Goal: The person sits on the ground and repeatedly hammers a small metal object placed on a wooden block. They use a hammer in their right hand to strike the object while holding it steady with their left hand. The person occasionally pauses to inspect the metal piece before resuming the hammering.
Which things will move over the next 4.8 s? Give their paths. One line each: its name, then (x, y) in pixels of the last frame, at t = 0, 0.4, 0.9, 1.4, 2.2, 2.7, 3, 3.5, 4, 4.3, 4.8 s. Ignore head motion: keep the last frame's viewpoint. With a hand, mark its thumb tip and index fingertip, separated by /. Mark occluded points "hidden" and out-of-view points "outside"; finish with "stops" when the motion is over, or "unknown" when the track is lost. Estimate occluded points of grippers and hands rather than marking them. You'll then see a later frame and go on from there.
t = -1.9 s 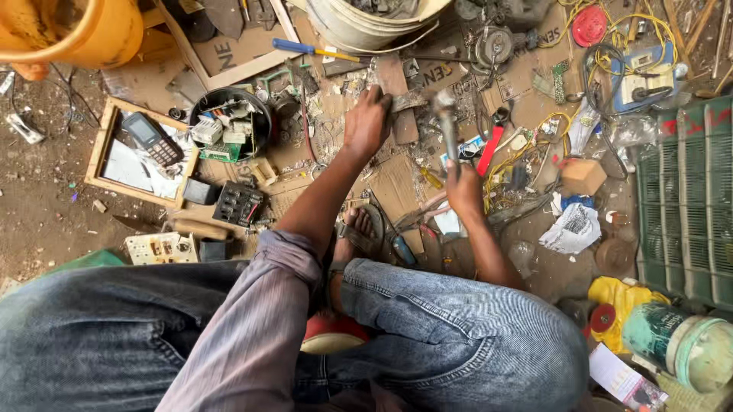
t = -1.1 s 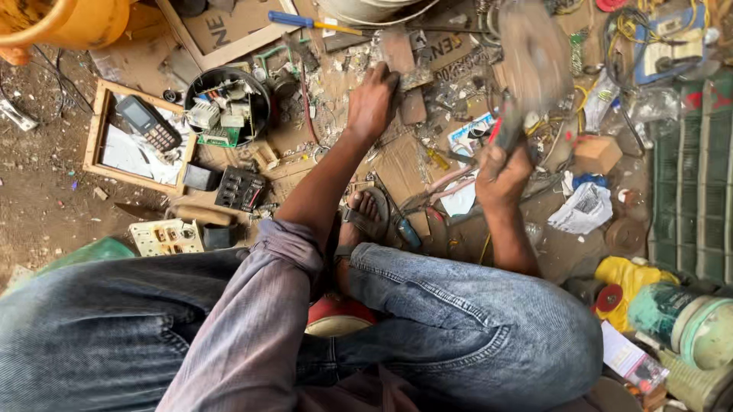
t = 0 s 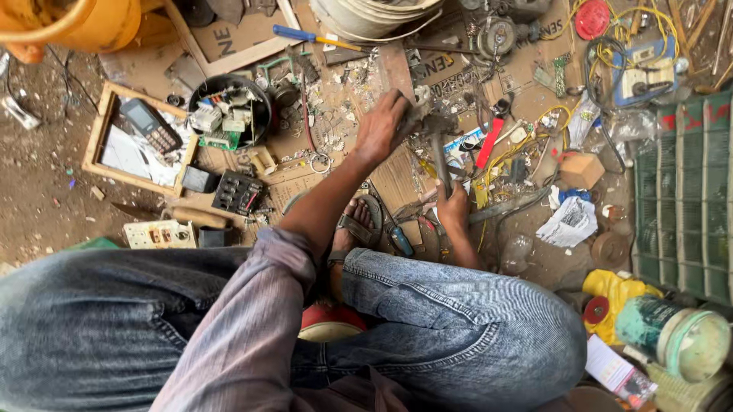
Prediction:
metal hammer: (438, 149) (464, 223) (464, 223) (442, 155) (438, 136) (440, 143) (506, 118) (504, 113) (499, 110) (442, 131) (446, 124)
curved brownish-grey metal piece: (412, 117) (429, 148) (428, 143) (403, 94) (406, 112) (406, 121) (407, 90) (411, 92) (406, 89) (403, 98) (405, 97)
left hand: (409, 121)/(403, 109) (428, 180)/(420, 167) (413, 149)/(418, 129) (392, 114)/(389, 92) (391, 120)/(392, 104) (383, 117)/(390, 105) (390, 107)/(388, 95) (385, 108)/(387, 100) (386, 101)/(389, 90) (381, 110)/(386, 94) (381, 109)/(385, 90)
right hand: (441, 180)/(446, 184) (429, 175)/(433, 160) (442, 162)/(451, 132) (436, 193)/(448, 182) (439, 160)/(445, 169) (439, 159)/(449, 167) (470, 143)/(472, 149) (468, 145)/(472, 146) (471, 143)/(470, 148) (449, 158)/(451, 160) (448, 152)/(453, 162)

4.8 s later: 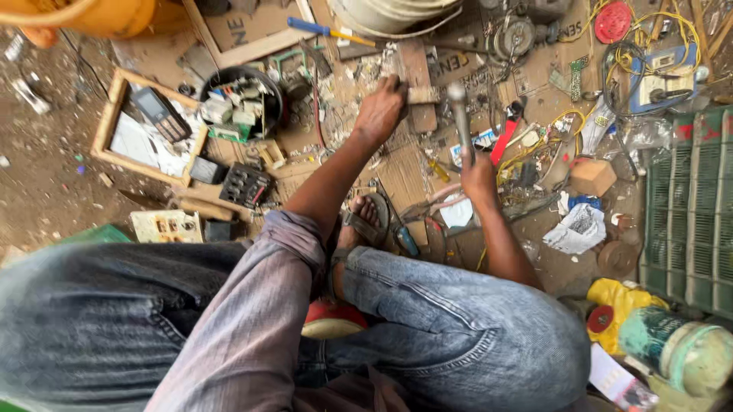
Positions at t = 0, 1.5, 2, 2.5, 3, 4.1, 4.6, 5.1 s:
metal hammer: (462, 122) (455, 196) (455, 196) (455, 196) (461, 177) (465, 121) (467, 116) (470, 136)
curved brownish-grey metal piece: (420, 95) (552, 270) (540, 214) (412, 94) (435, 105) (431, 100) stops
left hand: (396, 106)/(401, 88) (536, 212)/(509, 238) (530, 231)/(531, 199) (416, 116)/(415, 95) (426, 126)/(422, 97) (398, 108)/(413, 82) (401, 104)/(416, 69) (405, 112)/(416, 78)
right hand: (462, 152)/(467, 163) (560, 334)/(595, 288) (563, 251)/(571, 219) (481, 176)/(490, 161) (464, 205)/(471, 197) (471, 149)/(485, 125) (477, 145)/(493, 122) (467, 157)/(477, 134)

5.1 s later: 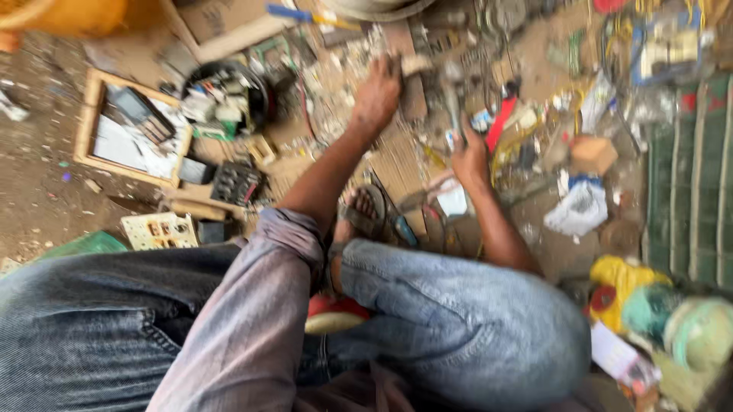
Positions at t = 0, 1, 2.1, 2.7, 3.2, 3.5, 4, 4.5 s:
metal hammer: (454, 105) (455, 111) (440, 170) stops
curved brownish-grey metal piece: (413, 64) (408, 65) (591, 230) (545, 218) hidden hidden hidden hidden
off-white plastic bucket: (378, 7) (378, 7) (378, 7) (378, 7) (378, 7) (378, 7) outside outside
left hand: (386, 84)/(395, 45) (379, 85)/(391, 47) (552, 236)/(558, 185) (497, 194)/(518, 148) (421, 100)/(424, 61) outside (373, 45)/(366, 27) (385, 14)/outside
right hand: (452, 128)/(463, 102) (455, 140)/(465, 118) (591, 265)/(651, 211) (536, 252)/(552, 210) outside (574, 176)/(592, 164) outside outside

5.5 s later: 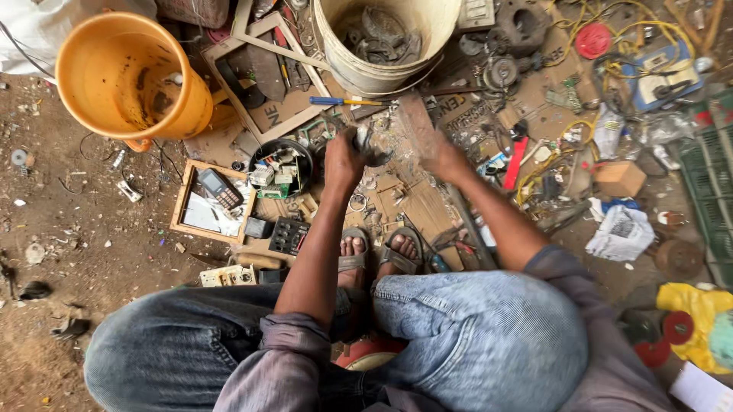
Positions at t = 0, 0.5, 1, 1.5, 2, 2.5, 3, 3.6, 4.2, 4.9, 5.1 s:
metal hammer: (462, 209) (462, 209) (496, 223) (470, 209) (490, 199) (439, 165) (543, 114) (481, 178) (442, 175) (462, 177) (488, 168)
curved whitish-grey metal piece: (365, 143) (419, 139) (408, 147) (403, 153) (410, 151) (405, 156) (401, 120) (417, 154) (413, 153) (416, 163) (416, 163)
reddish-brown rectangular block: (418, 126) (442, 133) (457, 172) stops
left hand: (378, 151)/(361, 141) (409, 148)/(414, 131) (396, 149)/(400, 145) (386, 155)/(394, 147) (390, 157)/(403, 132) (400, 174)/(396, 140) (351, 117)/(330, 90) (399, 161)/(406, 142) (385, 157)/(398, 145) (400, 185)/(391, 136) (402, 172)/(393, 132)
right hand: (420, 156)/(443, 118) (416, 182)/(439, 157) (457, 201)/(471, 186) (488, 237)/(499, 220) (500, 225)/(505, 223) (454, 191)/(465, 198) (490, 150)/(491, 143) (489, 218)/(488, 227) (456, 200)/(464, 203) (469, 200)/(471, 196) (495, 201)/(494, 203)

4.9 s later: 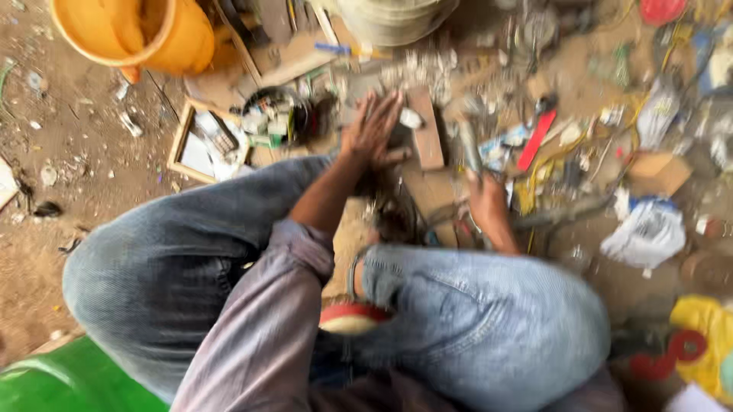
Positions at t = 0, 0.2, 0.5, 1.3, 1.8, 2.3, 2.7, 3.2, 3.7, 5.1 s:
metal hammer: (468, 140) (498, 131) (480, 128) (441, 95) (478, 86) (485, 157) (481, 161) (466, 131) (474, 130) (469, 121)
curved whitish-grey metal piece: (409, 118) (409, 118) (414, 108) (404, 79) (411, 55) (415, 84) (416, 98) (415, 104) (412, 104) (418, 98)
left hand: (399, 140)/(394, 85) (402, 127)/(396, 80) (387, 108)/(397, 93) (385, 96)/(395, 64) (359, 59)/(350, 32) (398, 103)/(400, 72) (409, 99)/(404, 98) (400, 107)/(392, 111) (399, 112)/(394, 100) (400, 110)/(398, 71)
right hand: (471, 163)/(474, 160) (498, 166)/(496, 168) (484, 168)/(487, 175) (450, 131)/(461, 143) (492, 116)/(499, 117) (484, 193)/(478, 202) (480, 199)/(475, 207) (467, 167)/(472, 168) (477, 170)/(477, 178) (473, 162)/(476, 170)

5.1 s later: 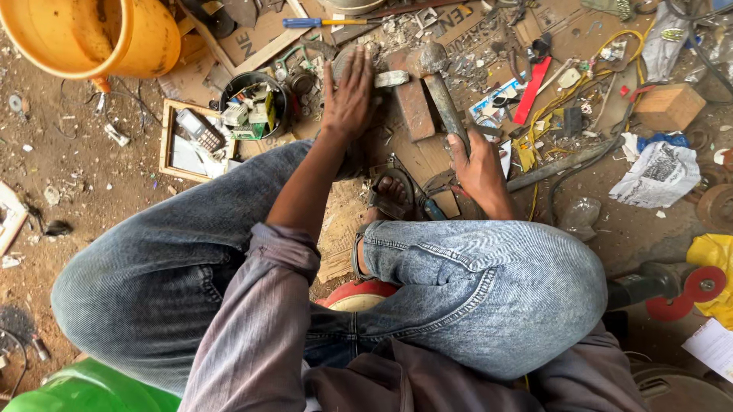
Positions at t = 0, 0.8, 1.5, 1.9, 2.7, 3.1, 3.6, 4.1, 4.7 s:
metal hammer: (442, 96) (427, 95) (427, 100) (433, 95) (449, 58) (436, 98) (458, 92) (436, 97) (478, 82)
left hand: (374, 94)/(366, 54) (368, 102)/(375, 72) (368, 89)/(380, 73) (358, 78)/(344, 44) (346, 83)/(339, 56) (373, 88)/(385, 58) (371, 80)/(375, 78) (384, 96)/(392, 58) (299, 60)/(265, 39)
right hand: (451, 139)/(458, 146) (441, 131)/(453, 141) (441, 133)/(454, 145) (445, 133)/(455, 143) (458, 108)/(462, 118) (448, 136)/(454, 144) (465, 130)/(469, 143) (445, 132)/(455, 142) (446, 100)/(452, 108)

